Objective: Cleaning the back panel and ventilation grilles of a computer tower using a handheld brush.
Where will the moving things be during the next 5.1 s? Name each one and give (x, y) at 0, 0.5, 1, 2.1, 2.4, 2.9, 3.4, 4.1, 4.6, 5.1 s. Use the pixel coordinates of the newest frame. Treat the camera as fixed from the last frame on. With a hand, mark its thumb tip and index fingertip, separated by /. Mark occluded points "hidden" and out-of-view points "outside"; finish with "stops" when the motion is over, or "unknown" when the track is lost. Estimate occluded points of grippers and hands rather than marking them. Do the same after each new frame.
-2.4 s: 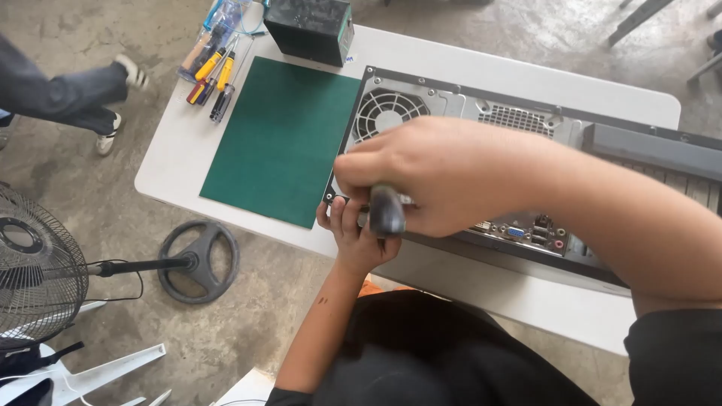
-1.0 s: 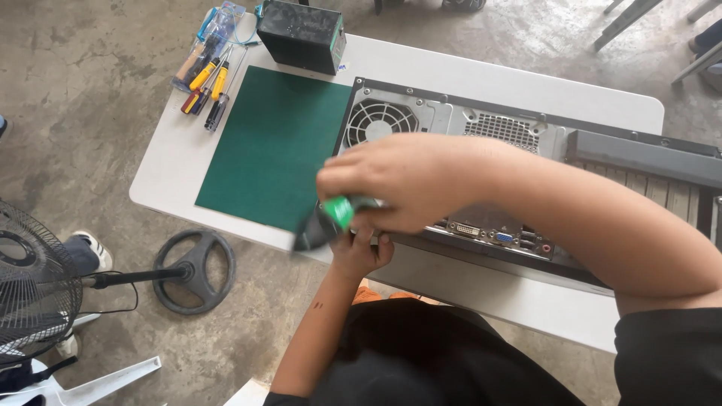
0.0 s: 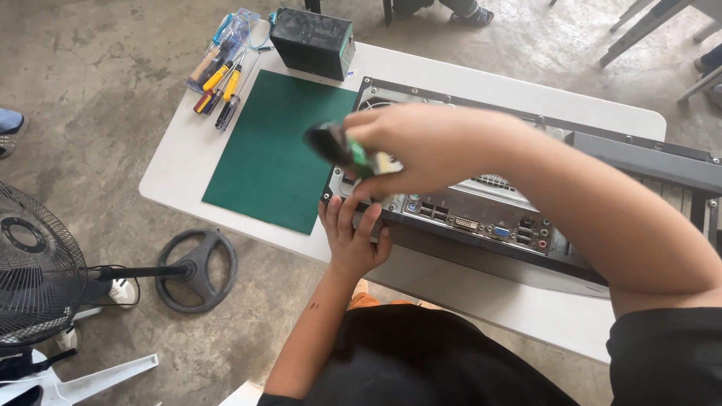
green and black paintbrush: (357, 156) (368, 160) (354, 148) (359, 181) (390, 208) (372, 204) (379, 169) (397, 157) (406, 131) (379, 87)
left hand: (383, 227)/(376, 206) (382, 230)/(376, 209) (381, 227)/(374, 207) (381, 226)/(373, 201) (382, 228)/(372, 204) (380, 227)/(373, 204) (378, 226)/(370, 205) (387, 225)/(368, 200) (381, 186)/(374, 195) (400, 180)/(378, 191)
right hand: (359, 199)/(364, 180) (366, 196)/(362, 175) (364, 171)/(364, 149) (363, 215)/(356, 182) (388, 214)/(378, 208) (381, 208)/(357, 197) (363, 204)/(380, 184) (382, 193)/(398, 167) (395, 184)/(384, 160) (370, 111)/(365, 79)

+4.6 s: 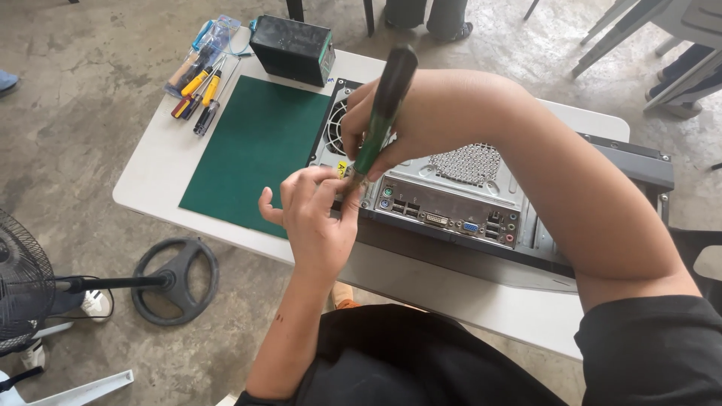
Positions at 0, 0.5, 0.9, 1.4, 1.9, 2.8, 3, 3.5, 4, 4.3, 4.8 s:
green and black paintbrush: (377, 130) (348, 85) (345, 112) (329, 155) (342, 144) (422, 57) (353, 117) (337, 169) (362, 89) (346, 110) (356, 79)
left hand: (357, 186)/(350, 194) (374, 179)/(353, 191) (346, 184)/(330, 160) (351, 185)/(345, 188) (342, 203)/(340, 180) (274, 190)/(274, 179) (304, 188)/(306, 179) (310, 191)/(318, 174) (307, 190)/(322, 177) stops
right hand: (367, 182)/(356, 158) (340, 109)/(334, 78) (353, 137)/(327, 135) (334, 179)/(339, 150) (337, 165)/(320, 145) (409, 76)/(395, 54) (351, 144)/(346, 131) (333, 192)/(303, 180) (379, 91)/(352, 76) (335, 127)/(338, 111) (372, 56)/(361, 53)

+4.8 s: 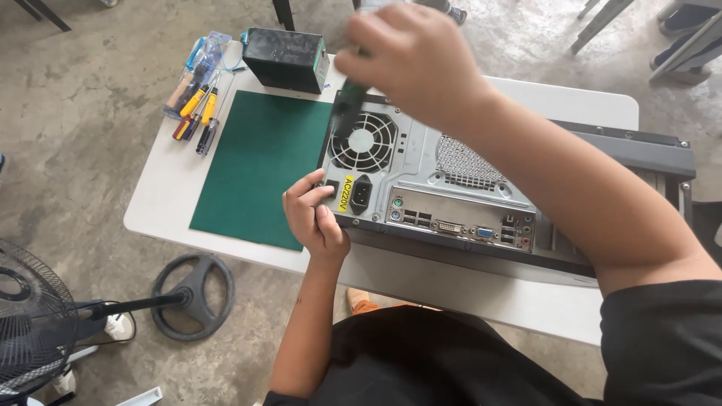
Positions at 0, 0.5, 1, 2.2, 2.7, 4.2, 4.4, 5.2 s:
green and black paintbrush: (354, 88) (361, 78) (362, 58) (358, 137) (357, 104) (339, 119) (338, 119) (343, 132)
left hand: (318, 205)/(332, 191) (318, 208)/(332, 194) (318, 209)/(332, 194) (325, 212)/(334, 198) (321, 211)/(320, 189) (322, 210)/(305, 195) (324, 208)/(307, 194) (325, 210)/(320, 197)
right hand: (369, 63)/(358, 62) (354, 84)/(373, 74) (347, 90)/(371, 83) (352, 187)/(337, 164) (353, 145)/(357, 124) (334, 161)/(340, 146) (360, 126)/(351, 112) (328, 174)/(331, 167)

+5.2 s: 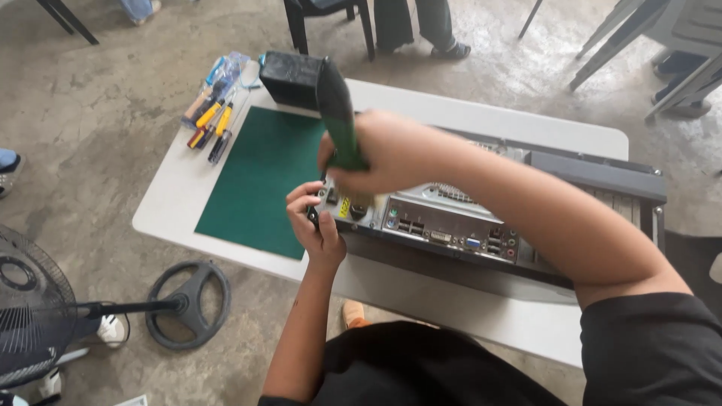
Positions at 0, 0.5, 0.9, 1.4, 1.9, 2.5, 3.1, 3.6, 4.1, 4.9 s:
green and black paintbrush: (345, 144) (351, 158) (341, 153) (356, 178) (512, 187) (481, 220) (432, 208) (548, 201) (551, 230) (493, 206)
left hand: (324, 216)/(320, 205) (324, 213)/(323, 209) (324, 214)/(323, 212) (324, 215)/(325, 214) (325, 211)/(330, 211) (324, 212)/(329, 212) (483, 59)/(491, 49) (498, 118)/(497, 118) (477, 112)/(484, 113) (465, 114)/(469, 116)
right hand: (329, 180)/(332, 175) (346, 197)/(375, 184) (338, 198)/(369, 191) (359, 212)/(395, 200) (487, 204)/(497, 223) (439, 237)/(431, 221) (401, 223)/(391, 188) (512, 207)/(514, 187) (518, 235)/(514, 241) (472, 240)/(484, 244)

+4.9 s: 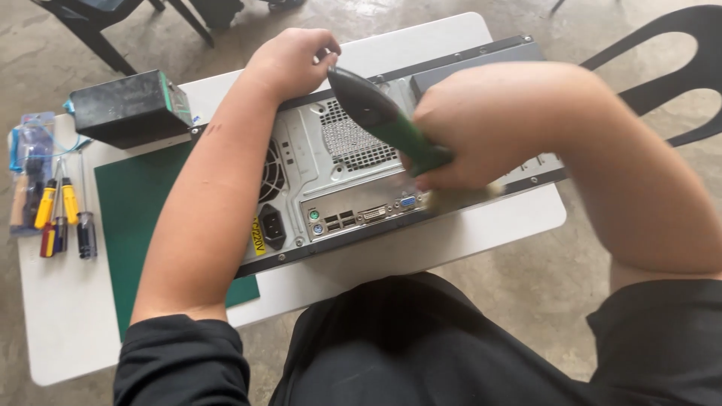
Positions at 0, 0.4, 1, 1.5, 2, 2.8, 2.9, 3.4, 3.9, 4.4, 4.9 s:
green and black paintbrush: (413, 144) (359, 180) (385, 180) (386, 167) (364, 150) (310, 185) (288, 218) (283, 226) (291, 219) (316, 227) (268, 211)
left hand: (332, 57)/(338, 56) (334, 59)/(338, 59) (335, 66)/(339, 66) (333, 70)/(336, 71) (333, 81)/(332, 78) unknown
right hand: (411, 192)/(424, 187) (350, 223)/(341, 214) (383, 216)/(395, 209) (383, 207)/(391, 205) (366, 199)/(360, 206) (278, 198)/(264, 183) (270, 192)/(251, 184) (284, 243)/(283, 231) (277, 257)/(260, 258) (271, 275)/(248, 224) (236, 261)/(265, 232)

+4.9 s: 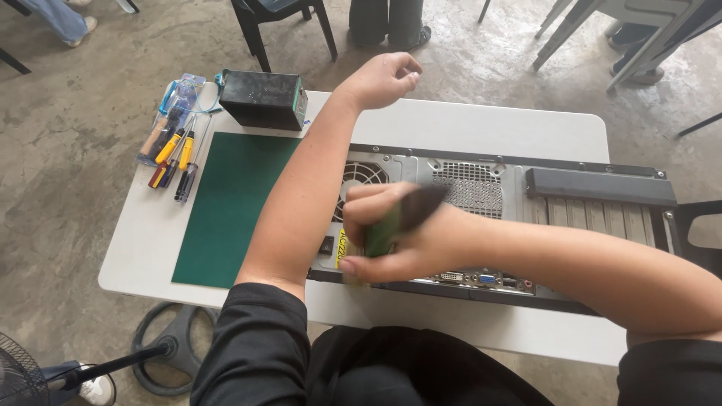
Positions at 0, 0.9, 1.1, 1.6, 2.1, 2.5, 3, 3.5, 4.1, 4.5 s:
green and black paintbrush: (384, 231) (376, 206) (374, 218) (374, 248) (440, 194) (398, 210) (379, 179) (385, 217) (385, 183) (418, 205)
left hand: (417, 76)/(420, 76) (416, 80)/(418, 81) (416, 82)/(417, 82) (411, 87)/(411, 87) (411, 86)/(411, 87) (411, 85)/(412, 87) (412, 86)/(413, 87) (411, 87)/(410, 88) (410, 88)/(409, 90) (418, 89)/(421, 91)
right hand: (343, 263)/(372, 247) (344, 231)/(371, 227) (339, 235)/(366, 234) (348, 251)/(360, 246) (364, 211)/(379, 203) (355, 209)/(377, 205) (375, 197)/(397, 198) (365, 231)/(386, 216) (374, 201)/(376, 186) (417, 202)/(411, 186)

